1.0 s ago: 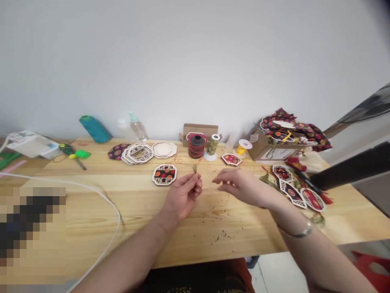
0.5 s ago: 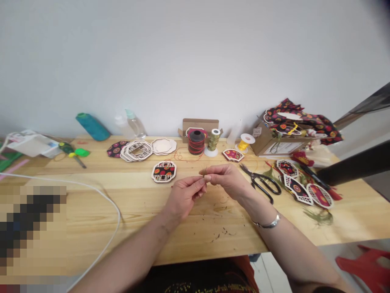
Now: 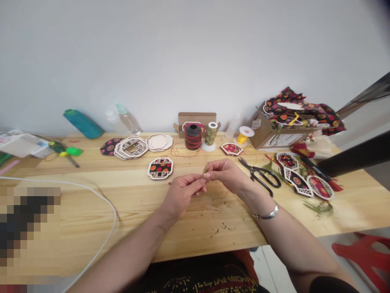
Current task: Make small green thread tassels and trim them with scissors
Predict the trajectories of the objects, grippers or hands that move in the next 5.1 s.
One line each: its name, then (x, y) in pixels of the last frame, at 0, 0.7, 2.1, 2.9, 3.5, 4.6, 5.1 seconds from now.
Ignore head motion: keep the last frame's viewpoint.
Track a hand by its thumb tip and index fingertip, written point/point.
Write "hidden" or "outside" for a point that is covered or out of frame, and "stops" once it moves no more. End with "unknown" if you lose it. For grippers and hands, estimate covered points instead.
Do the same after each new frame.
green thread tassel: (204, 177) (214, 166) (197, 191) (198, 200) (196, 200) (197, 207) (197, 207)
left hand: (206, 179)/(209, 184) (201, 175)/(199, 165) (203, 177)/(202, 184) (207, 179)/(206, 181) (206, 180)/(207, 184) (207, 181)/(207, 185) (209, 184)/(208, 189)
right hand: (204, 178)/(208, 179) (230, 147)/(236, 154) (198, 207)/(199, 215) (195, 234)/(195, 240) (193, 239)/(186, 239) (219, 166)/(215, 161) (207, 184)/(206, 181)

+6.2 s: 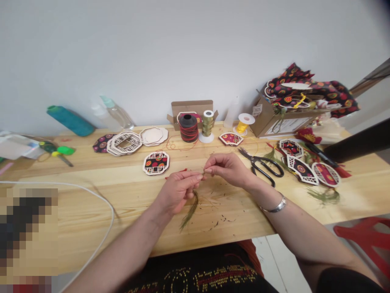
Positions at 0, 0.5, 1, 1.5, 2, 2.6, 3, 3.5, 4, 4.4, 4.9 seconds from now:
black scissors: (260, 164) (260, 164) (257, 166) (259, 168) (241, 163) (233, 177) (231, 178) (231, 177) (230, 177) (229, 177) (234, 176)
left hand: (206, 176)/(206, 178) (201, 173)/(201, 174) (197, 167)/(198, 168) (197, 168)/(198, 169) (196, 167)/(197, 168) (198, 169)/(200, 169) (202, 173)/(203, 173) (202, 173)/(203, 174) (202, 173)/(203, 173) (202, 172)/(203, 173) (199, 170)/(200, 170)
right hand: (205, 170)/(206, 172) (235, 146)/(234, 146) (260, 162)/(263, 164) (265, 171)/(266, 164) (231, 172)/(225, 169) (226, 178)/(227, 193) (225, 180)/(224, 194) (223, 183)/(225, 193) (223, 183)/(228, 193) (222, 184)/(231, 191) (229, 189)/(233, 188)

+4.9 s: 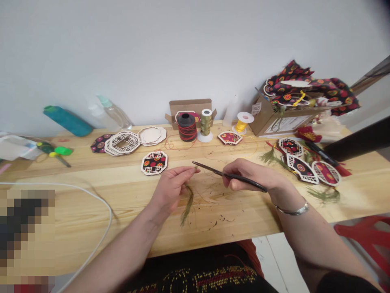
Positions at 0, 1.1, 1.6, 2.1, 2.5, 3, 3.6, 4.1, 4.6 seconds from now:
black scissors: (232, 176) (221, 201) (226, 175) (232, 161) (252, 156) (257, 157) stops
left hand: (197, 169)/(198, 170) (198, 168)/(200, 170) (203, 177)/(203, 181) (201, 175)/(195, 181) (198, 171)/(198, 176) (198, 170)/(197, 175) (198, 170)/(197, 175) (196, 167)/(197, 171) (200, 170)/(200, 176)
right hand: (227, 189)/(231, 188) (222, 226)/(230, 207) (225, 182)/(223, 185) (223, 164)/(237, 166) (253, 161)/(260, 163) (213, 165)/(205, 154) (205, 170)/(201, 164) (207, 164)/(210, 165) (201, 178)/(202, 181)

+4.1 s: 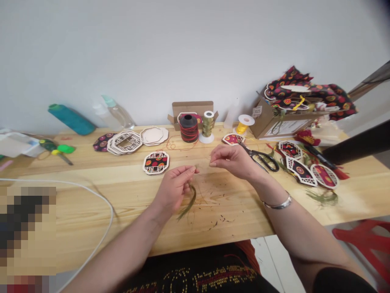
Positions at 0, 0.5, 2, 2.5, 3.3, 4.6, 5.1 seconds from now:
left hand: (198, 167)/(199, 171) (202, 170)/(201, 176) (204, 172)/(203, 177) (200, 170)/(201, 175) (199, 171)/(204, 176) (203, 172)/(203, 178) (205, 179)/(206, 186)
right hand: (209, 164)/(211, 165) (203, 178)/(203, 181) (206, 166)/(206, 168) (202, 172)/(198, 165) (199, 169)/(202, 173) (204, 158)/(199, 164) (208, 180)/(198, 171)

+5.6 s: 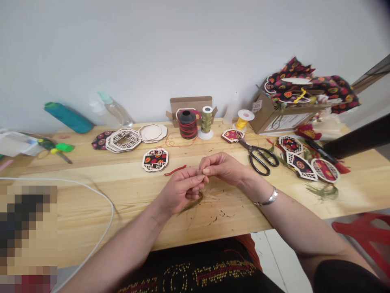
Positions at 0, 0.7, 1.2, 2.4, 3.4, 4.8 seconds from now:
green thread tassel: (199, 196) (197, 196) (199, 191) (199, 173) (196, 188) (200, 192)
left hand: (205, 177)/(206, 182) (206, 174)/(209, 179) (204, 172)/(206, 178) (200, 172)/(206, 173) (200, 169)/(205, 173) (201, 169)/(203, 177)
right hand: (203, 173)/(204, 175) (202, 163)/(206, 165) (206, 151)/(202, 160) (201, 162)/(203, 167) (211, 147)/(207, 152) (201, 168)/(200, 168)

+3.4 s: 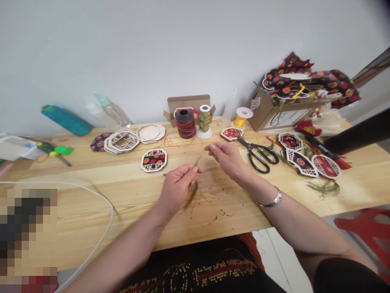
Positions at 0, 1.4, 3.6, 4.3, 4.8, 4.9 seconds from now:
green thread tassel: (195, 188) (198, 191) (214, 153) (202, 169) (200, 174) (208, 180)
left hand: (199, 168)/(203, 172) (200, 169)/(201, 177) (187, 163)/(190, 154) (203, 171)/(206, 176) (201, 173)/(206, 176) (207, 182)/(214, 185)
right hand: (210, 146)/(205, 151) (199, 167)/(198, 168) (214, 146)/(216, 149) (199, 167)/(200, 168) (200, 160)/(203, 163) (206, 149)/(208, 154)

